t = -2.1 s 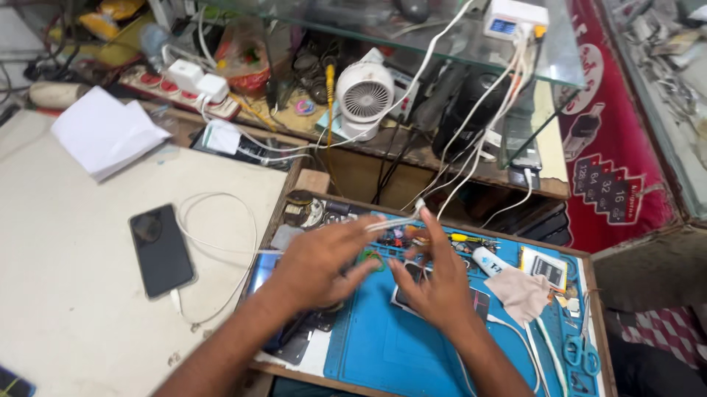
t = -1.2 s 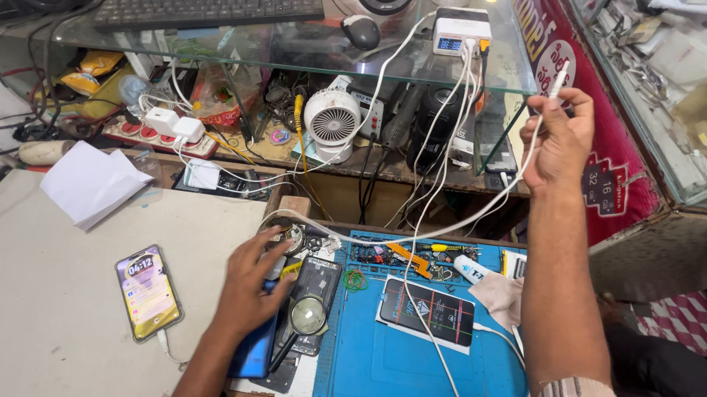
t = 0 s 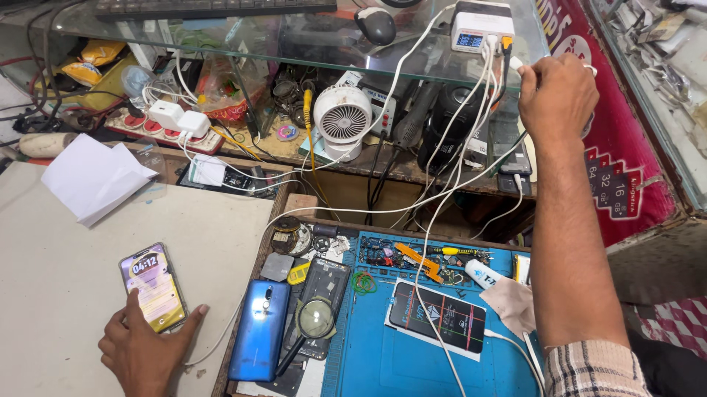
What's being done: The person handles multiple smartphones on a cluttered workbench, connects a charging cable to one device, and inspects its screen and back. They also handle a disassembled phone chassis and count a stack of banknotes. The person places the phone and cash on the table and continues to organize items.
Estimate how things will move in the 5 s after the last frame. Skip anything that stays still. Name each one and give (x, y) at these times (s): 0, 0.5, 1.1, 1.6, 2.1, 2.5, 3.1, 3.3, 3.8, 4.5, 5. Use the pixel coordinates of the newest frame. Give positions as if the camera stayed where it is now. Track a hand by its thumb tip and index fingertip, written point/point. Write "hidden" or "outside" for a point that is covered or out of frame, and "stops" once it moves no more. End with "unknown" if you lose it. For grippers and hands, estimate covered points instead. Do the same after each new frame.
smartphone in clear case: (152, 288) (154, 289) (155, 292) (153, 294) (152, 299) (146, 302) (150, 287) stops
white charging cable: (359, 211) (356, 217) (353, 218) (354, 220) (351, 221) (339, 218) (318, 207) (295, 209) (290, 212) (319, 218) (319, 218)
left hand: (202, 313)/(132, 295) (197, 315)/(132, 296) (198, 317)/(132, 299) (197, 319)/(128, 303) (197, 325)/(126, 307) (189, 323)/(116, 307) (143, 344)/(123, 340) (142, 342)/(130, 340) (138, 360)/(118, 357) (411, 342)/(412, 284) (412, 337)/(403, 282)
right hand: (524, 71)/(536, 75) (520, 69)/(533, 76) (519, 74)/(526, 75) (520, 75)/(525, 77) (519, 73)/(520, 74) (506, 72)/(507, 68) (522, 285)/(526, 275) (537, 338)/(541, 324) (491, 342)/(498, 326) (449, 353)/(444, 290) (444, 353)/(444, 293)

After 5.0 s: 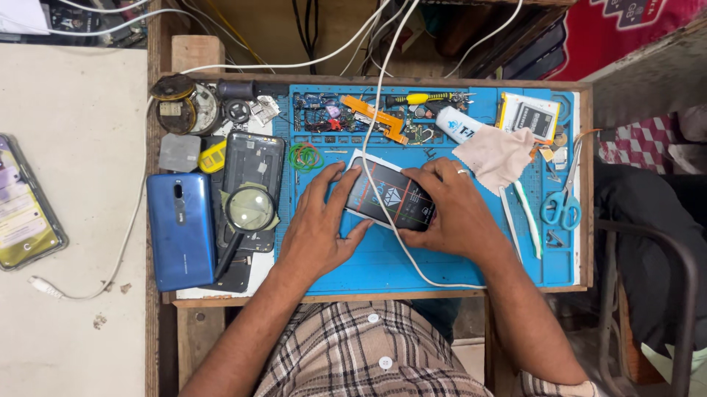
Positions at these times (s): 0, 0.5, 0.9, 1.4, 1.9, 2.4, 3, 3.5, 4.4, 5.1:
smartphone wrapped in rubber bands: (390, 195) (397, 194) (406, 199) (471, 182) (382, 160) (382, 160) (383, 160) (386, 162) (387, 163) (393, 165)
white screen protector sleeve: (378, 163) (378, 163) (378, 163) (409, 209) (419, 226) (419, 226) (435, 208) (452, 206) stops
left hand: (369, 226)/(356, 167) (367, 222)/(353, 162) (367, 234)/(366, 173) (410, 234)/(397, 166) (308, 140)/(411, 145) (316, 128)/(393, 137) (323, 130)/(396, 137) (327, 133)/(404, 144) (324, 135)/(402, 142) (335, 137)/(409, 151)
right hand: (405, 237)/(408, 172) (409, 239)/(417, 165) (405, 240)/(424, 183) (437, 227)/(497, 175) (398, 245)/(446, 182) (432, 239)/(420, 233) (429, 238)/(438, 210) (384, 267)/(404, 221) (430, 233)/(440, 214) (410, 247)/(428, 220)

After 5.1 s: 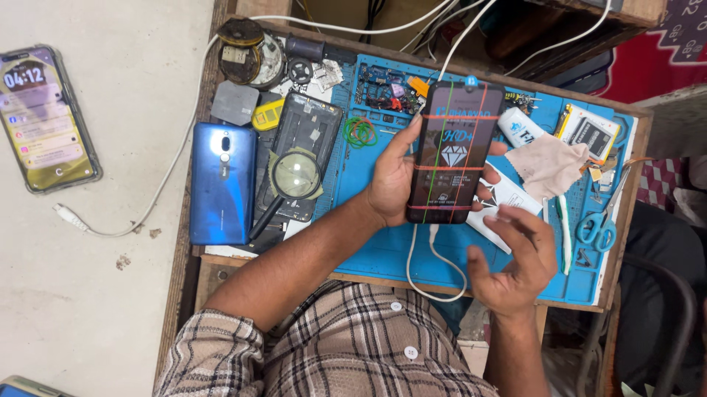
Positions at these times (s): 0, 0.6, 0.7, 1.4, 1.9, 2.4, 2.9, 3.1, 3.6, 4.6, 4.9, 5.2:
smartphone wrapped in rubber bands: (455, 152) (468, 170) (470, 170) (474, 168) (468, 158) (463, 156) (461, 156) (460, 155) (458, 148) (462, 156) stops
left hand: (415, 111)/(492, 142) (437, 128)/(503, 149) (436, 127)/(502, 152) (440, 124)/(511, 145) (430, 115)/(506, 138) (420, 110)/(504, 137) (418, 113)/(500, 135) (417, 111)/(499, 134) (416, 105)/(494, 124) (423, 109)/(503, 133) (424, 108)/(505, 148) (424, 112)/(501, 158)
right hand: (467, 240)/(493, 216) (455, 234)/(501, 160) (466, 247)/(510, 176) (482, 221)/(559, 139) (425, 257)/(450, 199) (474, 237)/(502, 193) (479, 241)/(504, 194) (481, 241)/(504, 193) (448, 271)/(469, 216) (460, 271)/(489, 208) (457, 276)/(482, 211) (461, 272)/(485, 211)

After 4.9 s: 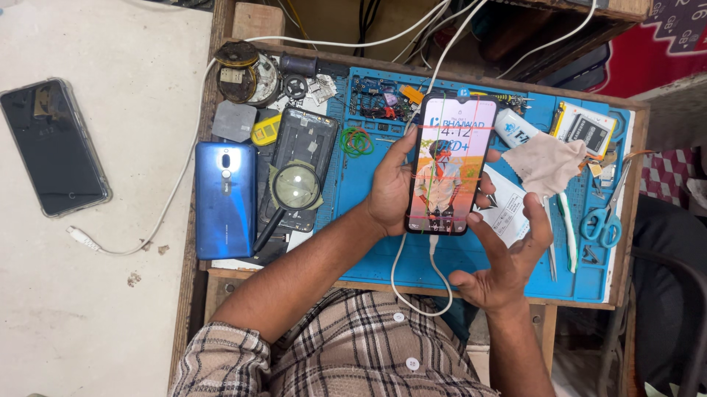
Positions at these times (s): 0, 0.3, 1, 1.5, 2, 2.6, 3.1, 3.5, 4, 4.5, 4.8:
smartphone wrapped in rubber bands: (451, 164) (451, 165) (451, 171) (455, 180) (449, 172) (457, 170) (459, 172) (463, 171) (469, 174) stops
left hand: (408, 122)/(489, 156) (409, 126)/(486, 166) (413, 129)/(489, 165) (418, 134)/(492, 169) (416, 128)/(487, 158) (413, 134)/(479, 149) (418, 137)/(482, 149) (424, 138)/(489, 157) (425, 135)/(501, 158) stops
right hand: (451, 283)/(473, 218) (455, 279)/(476, 218) (472, 270)/(488, 214) (464, 274)/(487, 221) (469, 249)/(487, 211) (506, 230)/(494, 192) (509, 230)/(494, 194) (501, 236)/(497, 200) (479, 245)/(491, 215) (478, 245)/(490, 216) (486, 248)/(517, 207)

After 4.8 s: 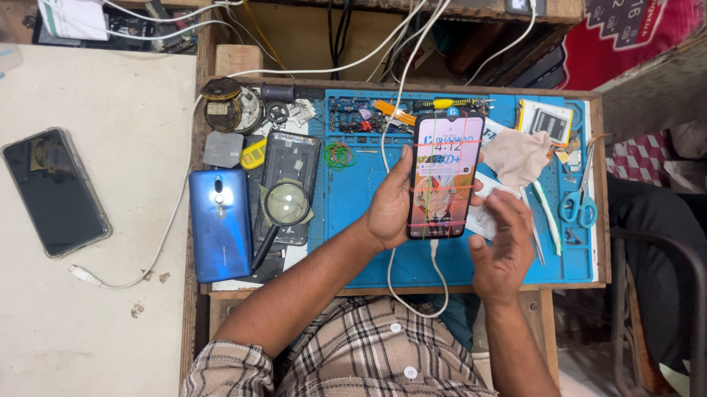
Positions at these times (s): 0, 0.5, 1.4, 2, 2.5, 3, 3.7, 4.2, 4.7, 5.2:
smartphone wrapped in rubber bands: (445, 176) (443, 176) (461, 191) (469, 193) (486, 194) (460, 203) stops
green and white toothbrush: (549, 217) (549, 217) (561, 207) (624, 206) (594, 213) (550, 225) (575, 177) (553, 193) stops
T-7000 glue tube: (490, 131) (490, 131) (490, 131) (490, 131) (490, 131) (496, 148) (472, 125) (461, 126) stops
pink cleaning cloth: (516, 157) (516, 157) (516, 157) (570, 154) (564, 145) (557, 151) stops
metal tweezers: (536, 234) (536, 234) (536, 234) (536, 234) (536, 234) (540, 215) hidden hidden hidden hidden
left hand: (402, 142)/(469, 152) (399, 145)/(466, 155) (462, 186)/(460, 187) (478, 195)/(450, 182) (487, 219)/(470, 166) (490, 144)/(501, 129) (484, 137)/(467, 113) (409, 173)/(410, 134) (347, 247)/(341, 224) (350, 247)/(344, 224)
right hand: (468, 238)/(491, 197) (460, 232)/(494, 183) (547, 209)/(561, 191) (608, 219)/(620, 192) (573, 221)/(584, 204) (539, 241)/(550, 235) (564, 192)/(580, 186) (564, 116)/(591, 116) outside outside

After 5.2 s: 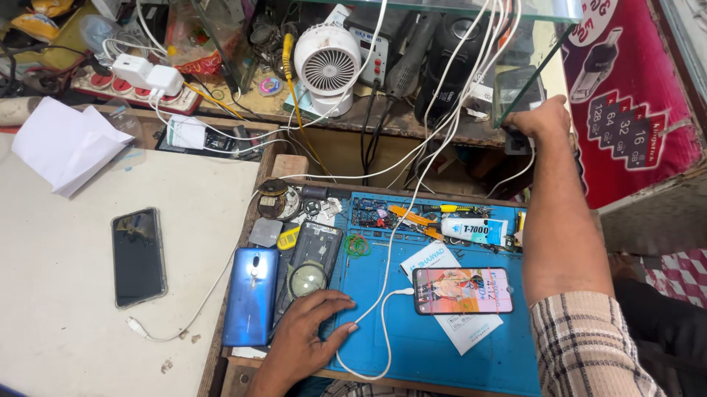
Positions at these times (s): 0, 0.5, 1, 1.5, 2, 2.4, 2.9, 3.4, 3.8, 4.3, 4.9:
white charging cable: (508, 180) (508, 180) (508, 180) (508, 180) (481, 189) stops
disassembled phone chassis: (519, 94) (653, 73) (409, 239) (361, 228) (361, 224) (370, 226) (380, 231) (382, 237) (389, 238) stops
left hand: (354, 329)/(351, 307) (387, 326)/(387, 300) (443, 257)/(452, 207) (354, 212)/(376, 198) (358, 213)/(379, 193) (338, 217)/(374, 180) (346, 214)/(369, 180) (322, 206)/(350, 189) (347, 208)/(359, 189) (357, 217)/(357, 191) (353, 217)/(356, 189)
right hand: (502, 123)/(560, 104) (629, 100)/(681, 74) (445, 295)/(432, 218) (430, 280)/(442, 243) (445, 272)/(454, 261) (445, 273)/(453, 268) (462, 273)/(469, 269) (443, 279)/(448, 265) (437, 273)/(442, 257) (441, 272)/(448, 262) (440, 277)/(450, 263)

